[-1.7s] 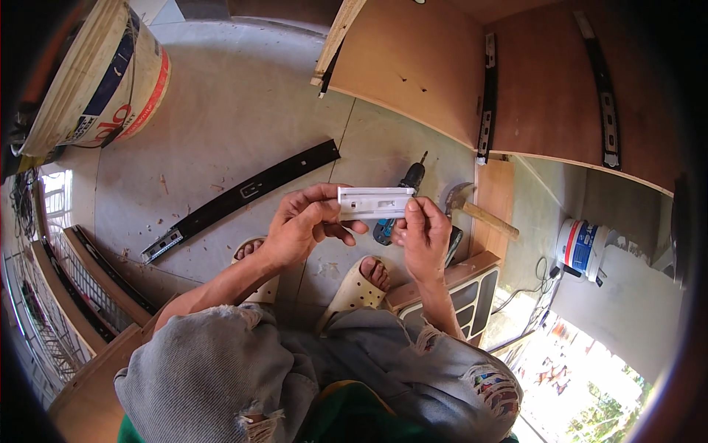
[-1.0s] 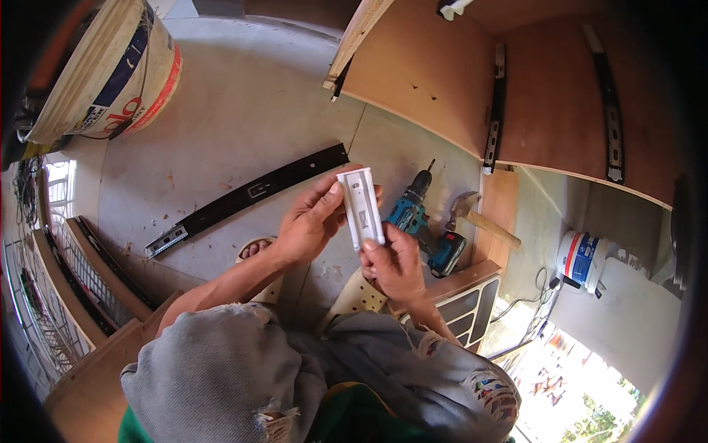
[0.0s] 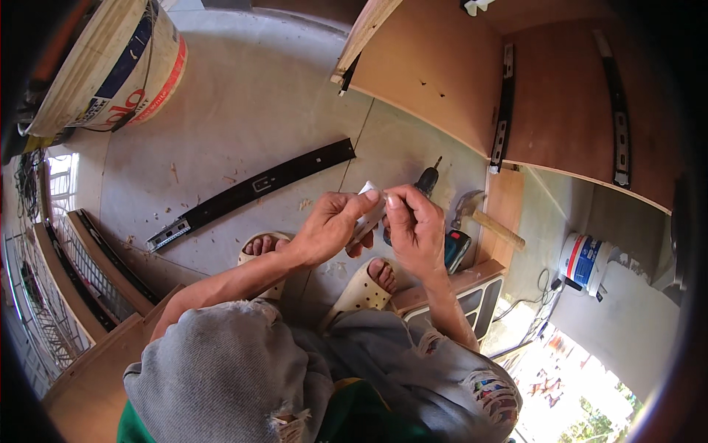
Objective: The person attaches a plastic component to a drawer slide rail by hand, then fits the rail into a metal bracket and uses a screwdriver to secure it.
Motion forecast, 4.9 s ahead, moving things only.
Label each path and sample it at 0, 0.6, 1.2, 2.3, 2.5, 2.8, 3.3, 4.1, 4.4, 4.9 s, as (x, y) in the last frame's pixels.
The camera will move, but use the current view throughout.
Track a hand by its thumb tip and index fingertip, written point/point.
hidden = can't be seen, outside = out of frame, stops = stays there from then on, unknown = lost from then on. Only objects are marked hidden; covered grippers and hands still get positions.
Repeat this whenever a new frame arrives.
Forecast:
white plastic slide component: (366, 213) (367, 215) (364, 218) (360, 217) (360, 217) (360, 220) (394, 197) (390, 240) stops
left hand: (374, 192)/(375, 227) (368, 202)/(376, 228) (364, 204)/(374, 225) (357, 203)/(366, 220) (356, 202)/(365, 221) (355, 206)/(368, 220) (355, 211)/(375, 201) (367, 232)/(354, 243) (363, 229)/(350, 245) (351, 233)/(339, 247)
right hand: (389, 199)/(386, 201) (389, 199)/(386, 205) (386, 201)/(385, 207) (378, 206)/(384, 205) (376, 208)/(384, 207) (381, 200)/(386, 203) (432, 184)/(421, 200) (390, 261)/(405, 216) (388, 267)/(406, 226) (393, 270)/(411, 229)

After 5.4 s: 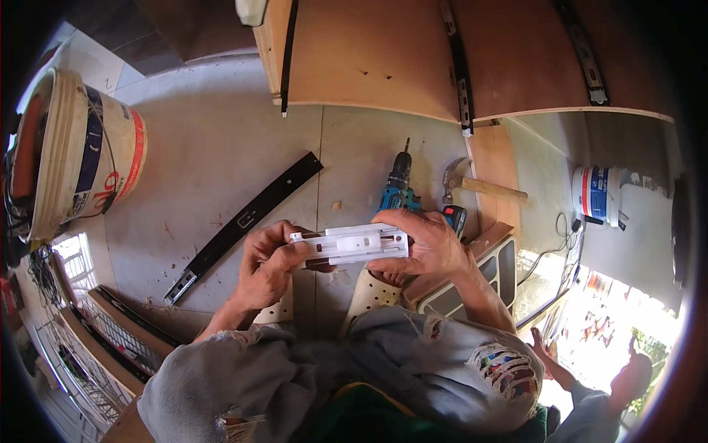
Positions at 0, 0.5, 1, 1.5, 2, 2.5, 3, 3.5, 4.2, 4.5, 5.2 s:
white plastic slide component: (354, 244) (348, 239) (355, 239) (379, 245) (319, 245) (307, 225) (303, 229) (350, 262) (351, 252) (386, 220) (351, 190)
left hand: (302, 242)/(300, 253) (298, 242)/(293, 248) (304, 246)/(304, 251) (354, 259)/(343, 270) (323, 258)/(324, 239) (300, 250)/(310, 220) (287, 252)/(289, 238) (342, 276)/(339, 280) (350, 259)/(346, 274) (373, 236)/(369, 242) (349, 208)/(350, 226)
right hand: (372, 270)/(375, 221) (373, 238)/(371, 225) (382, 234)/(383, 245) (379, 250)/(380, 246) (321, 255)/(330, 244) (320, 240)/(331, 237) (314, 249)/(317, 239) (364, 257)/(376, 272) (370, 243)/(375, 261) (377, 259)/(381, 210) (419, 197)/(417, 191)

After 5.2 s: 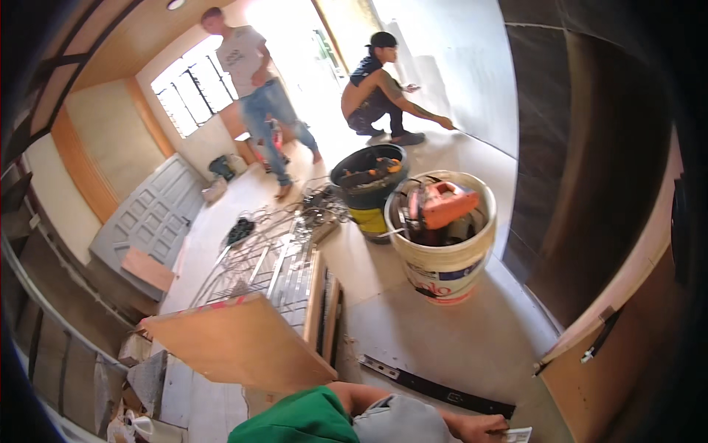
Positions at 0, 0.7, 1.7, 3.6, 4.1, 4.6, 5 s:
white plastic slide component: (514, 435) (514, 437) (512, 436) outside stops

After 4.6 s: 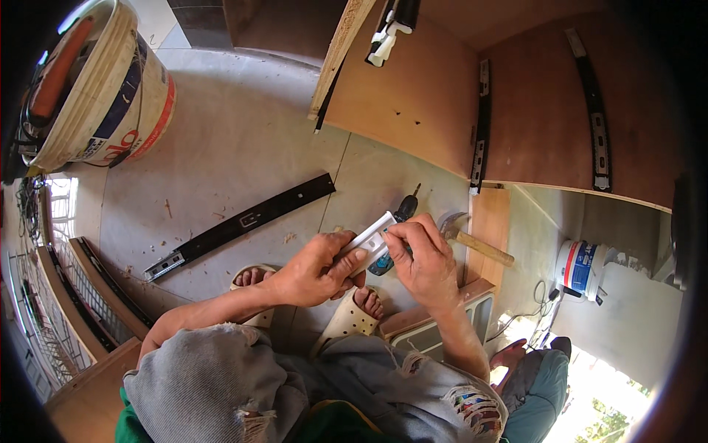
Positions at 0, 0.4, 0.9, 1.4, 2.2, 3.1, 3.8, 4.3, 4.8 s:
white plastic slide component: (367, 244) (366, 244) (362, 241) (364, 238) (358, 236) (363, 244) (376, 239) (340, 233) (367, 219)
left hand: (369, 253)/(361, 270) (367, 251)/(359, 268) (357, 234)/(363, 259) (357, 226)/(363, 257) (368, 245)/(360, 255) (377, 261)/(377, 254) (359, 270)/(367, 213) (347, 264)/(354, 211) (359, 248)/(368, 206)
right hand: (387, 240)/(395, 234) (385, 236)/(394, 231) (383, 232)/(392, 229) (384, 229)/(395, 227) (383, 227)/(390, 226) (395, 220)/(397, 222) (404, 203)/(400, 211) (375, 201)/(376, 199) (394, 200)/(394, 206)

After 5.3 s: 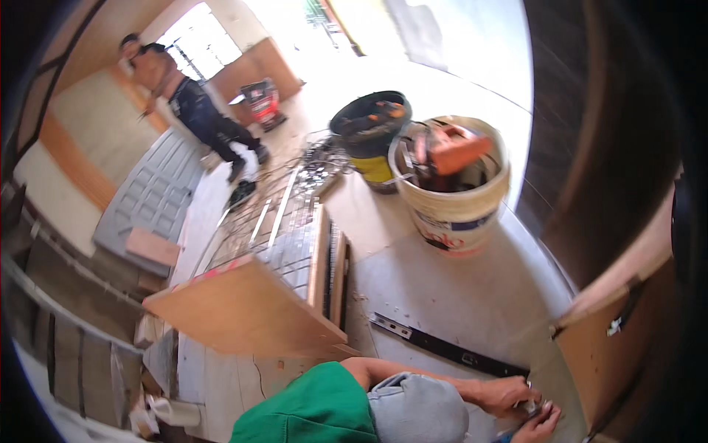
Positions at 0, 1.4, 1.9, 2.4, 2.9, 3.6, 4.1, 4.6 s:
white plastic slide component: (531, 405) (420, 373) (424, 397) (431, 408) (437, 410) (435, 410) (442, 407) (441, 407)
small metal pin: hidden hidden hidden hidden hidden (415, 389) (431, 392) (432, 393)
left hand: (524, 416)/(532, 406) (419, 384)/(420, 358) (419, 398)/(423, 390) (425, 407)/(428, 404) (431, 409)/(434, 407) (433, 396)/(438, 387) (431, 396)/(432, 391) (431, 396)/(433, 394)
right hand: (552, 401)/(551, 401) (450, 365)/(441, 365) (429, 398)/(423, 401) (436, 405)/(433, 414) (445, 408)/(444, 419) (452, 417)/(442, 431) (450, 422)/(445, 427) (456, 416)/(441, 425)

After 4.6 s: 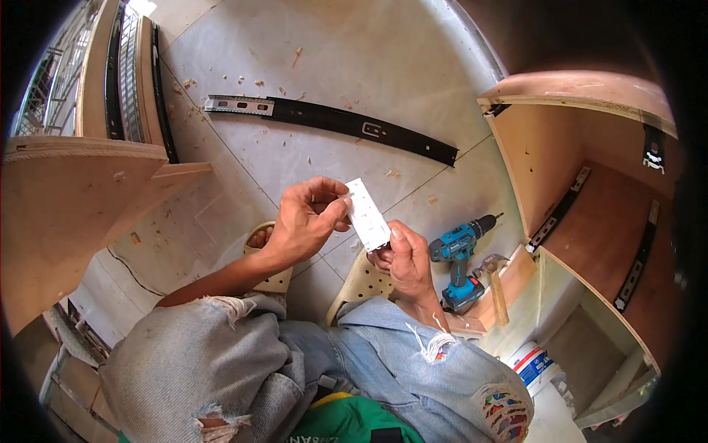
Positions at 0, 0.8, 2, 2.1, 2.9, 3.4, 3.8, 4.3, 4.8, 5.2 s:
white plastic slide component: (366, 215) (358, 213) (357, 245) (357, 244) (369, 250) (367, 244) (364, 248) stops
small metal pin: (344, 196) hidden (316, 206) (313, 204) hidden hidden hidden hidden hidden hidden
left hand: (346, 201)/(345, 196) (344, 215)/(348, 180) (341, 265)/(346, 225) (341, 268)/(344, 224) (337, 251)/(356, 249) (336, 245)/(344, 246) (331, 246)/(338, 249) (328, 250)/(335, 253) (332, 249)/(328, 258) (332, 248)/(325, 255)
right hand: (395, 228)/(374, 242) (379, 227)/(376, 239) (397, 241)/(405, 253) (401, 240)/(409, 252) (413, 239)/(421, 254) (410, 235)/(416, 250) (396, 240)/(392, 258) (396, 242)/(393, 261) (399, 239)/(394, 260) (400, 239)/(391, 256)

